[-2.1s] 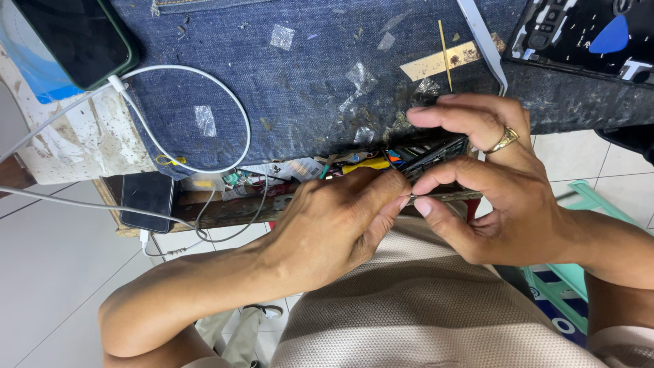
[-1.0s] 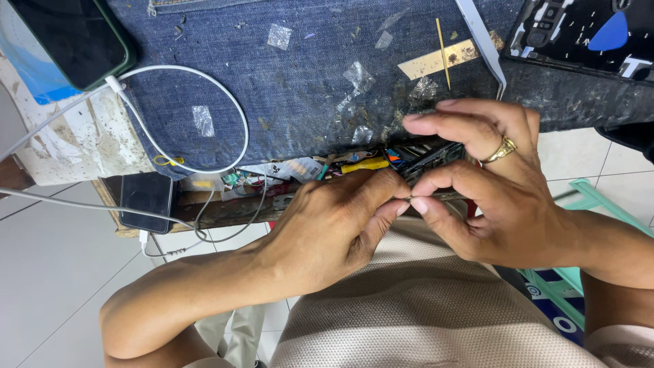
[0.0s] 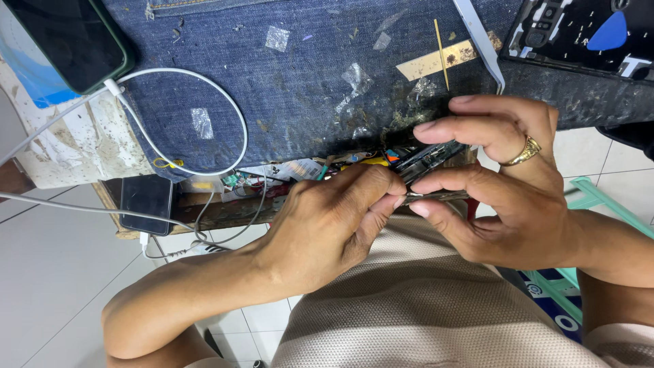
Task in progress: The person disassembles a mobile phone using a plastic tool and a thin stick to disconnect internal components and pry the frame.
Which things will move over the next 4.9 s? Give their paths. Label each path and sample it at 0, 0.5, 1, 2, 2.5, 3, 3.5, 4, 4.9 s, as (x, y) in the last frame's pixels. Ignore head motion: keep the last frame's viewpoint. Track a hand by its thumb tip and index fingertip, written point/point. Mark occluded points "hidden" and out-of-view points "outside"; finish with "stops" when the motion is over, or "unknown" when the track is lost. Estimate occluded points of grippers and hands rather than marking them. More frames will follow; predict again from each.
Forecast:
opened smartphone with exposed battery and board: (407, 173) (408, 174) (407, 175) (410, 179) (408, 175) (405, 174) (405, 188) (400, 202) (390, 214)
small orange flex cable: (408, 194) (410, 198) (411, 191) (411, 196) (409, 195) (408, 193) (412, 202) (417, 211) (403, 199)
left hand: (393, 202)/(391, 193) (398, 204)/(396, 193) (395, 203)/(393, 189) (399, 210)/(401, 193) (401, 207)/(399, 191) (399, 207)/(395, 192) (399, 215)/(394, 202) (388, 225)/(386, 194) (374, 225)/(398, 184)
right hand: (414, 206)/(425, 188) (416, 199)/(426, 188) (415, 201)/(429, 186) (417, 199)/(428, 192) (418, 197)/(434, 189) (412, 209)/(418, 191) (429, 207)/(431, 202) (423, 208)/(428, 207) (423, 202)/(415, 197)

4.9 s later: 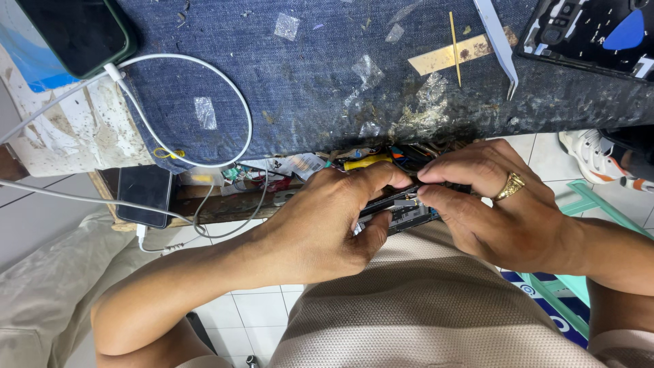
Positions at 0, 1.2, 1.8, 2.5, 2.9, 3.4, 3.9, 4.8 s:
opened smartphone with exposed battery and board: (399, 210) (405, 217) (406, 219) (406, 222) stops
small orange flex cable: (412, 195) (411, 199) (410, 200) (411, 204) (415, 206) stops
left hand: (382, 221)/(408, 180) (401, 203)/(404, 199) (401, 202)/(402, 203) (402, 204)/(403, 205) (401, 210)/(404, 209) stops
right hand: (432, 199)/(425, 194) (419, 205)/(422, 193) (420, 206)/(422, 198) (422, 207)/(426, 198) (430, 217)/(421, 194) (426, 214)/(413, 198) stops

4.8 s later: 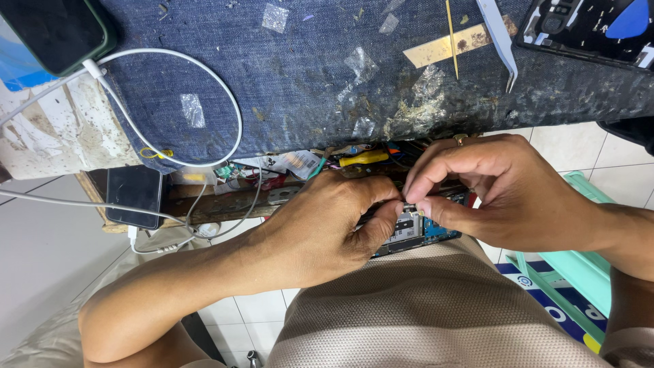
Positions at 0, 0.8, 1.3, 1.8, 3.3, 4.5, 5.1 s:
opened smartphone with exposed battery and board: (403, 227) (402, 226) (401, 220) (399, 221) (397, 225) (403, 203) (398, 193)
small orange flex cable: (410, 209) (409, 206) (405, 198) (403, 196) (403, 204) hidden hidden
left hand: (398, 213)/(404, 212) (397, 212)/(398, 211) (396, 200)/(396, 199) (395, 200)/(398, 201) (376, 231)/(400, 200) (391, 196)/(396, 175) (388, 186)/(392, 164)
right hand: (424, 212)/(412, 200) (425, 209)/(411, 200) (419, 208)/(418, 192) (428, 206)/(419, 194) (418, 209)/(412, 190) (430, 185)/(421, 168) (433, 183)/(415, 149)

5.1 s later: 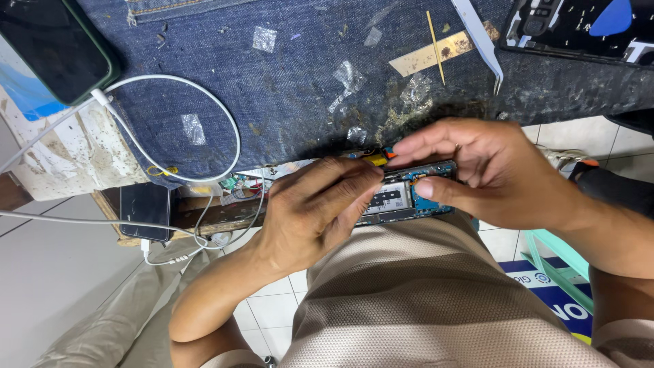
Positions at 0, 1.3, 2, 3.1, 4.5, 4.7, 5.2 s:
opened smartphone with exposed battery and board: (386, 198) (394, 192) (391, 193) (382, 233) (382, 242) stops
left hand: (375, 193)/(376, 172) (373, 202)/(378, 179) (373, 205)/(377, 183) (368, 218)/(370, 204) (369, 237)/(368, 226) (367, 236)/(368, 220) (367, 232)/(369, 217)
right hand: (422, 187)/(402, 154) (401, 191)/(395, 169) (399, 193)/(394, 176) (389, 214)/(379, 204) (383, 226)/(378, 221) stops

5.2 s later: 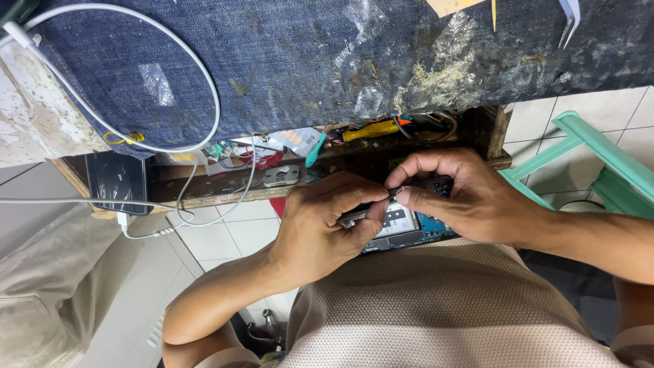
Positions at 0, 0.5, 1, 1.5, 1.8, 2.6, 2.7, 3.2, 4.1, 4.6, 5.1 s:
small orange flex cable: (394, 193) hidden hidden hidden hidden hidden hidden (398, 211) stops
left hand: (381, 209)/(385, 192) (382, 210)/(381, 200) (384, 223)/(385, 207) (388, 223)/(389, 203) (384, 225)/(388, 205) (386, 229)/(391, 207) (385, 228)/(391, 207) (381, 230)/(385, 203) (382, 218)/(389, 201) (383, 218)/(389, 201) (387, 215)/(389, 207)
right hand: (397, 200)/(389, 193) (408, 207)/(389, 192) (403, 210)/(388, 196) (399, 208)/(388, 203) (404, 206)/(389, 204) (402, 210)/(390, 205) (401, 210)/(388, 202) (412, 217)/(396, 204) (413, 210)/(395, 197) stops

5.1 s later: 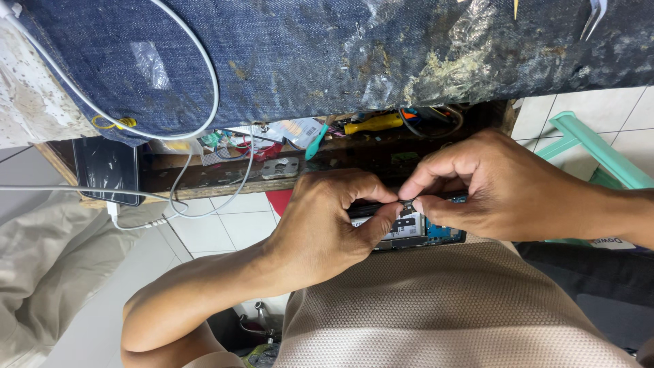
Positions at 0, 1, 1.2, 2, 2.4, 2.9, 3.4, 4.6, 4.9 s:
opened smartphone with exposed battery and board: (396, 226) (397, 227) (397, 226) (398, 221) (391, 220) (393, 221) (400, 188) (391, 179) (381, 164)
small orange flex cable: (407, 206) (407, 206) (407, 206) hidden hidden hidden (463, 79) (474, 45) (474, 45)
thin wooden stick: (515, 8) (515, 8) (515, 8) (515, 8) (515, 8) (515, 8) (515, 8) outside outside
left hand: (393, 212)/(395, 203) (395, 209)/(397, 202) (394, 209)/(397, 203) (391, 206)/(393, 198) (386, 199)/(389, 192) (388, 214)/(389, 192) (379, 229)/(396, 189) (388, 173)/(389, 110) (384, 157)/(385, 99)
right hand: (420, 210)/(402, 198) (420, 210)/(403, 200) (420, 212)/(402, 197) (428, 234)/(422, 198) (425, 212)/(426, 195) (434, 197)/(436, 187) (473, 82)/(489, 72) outside (558, 55)/outside

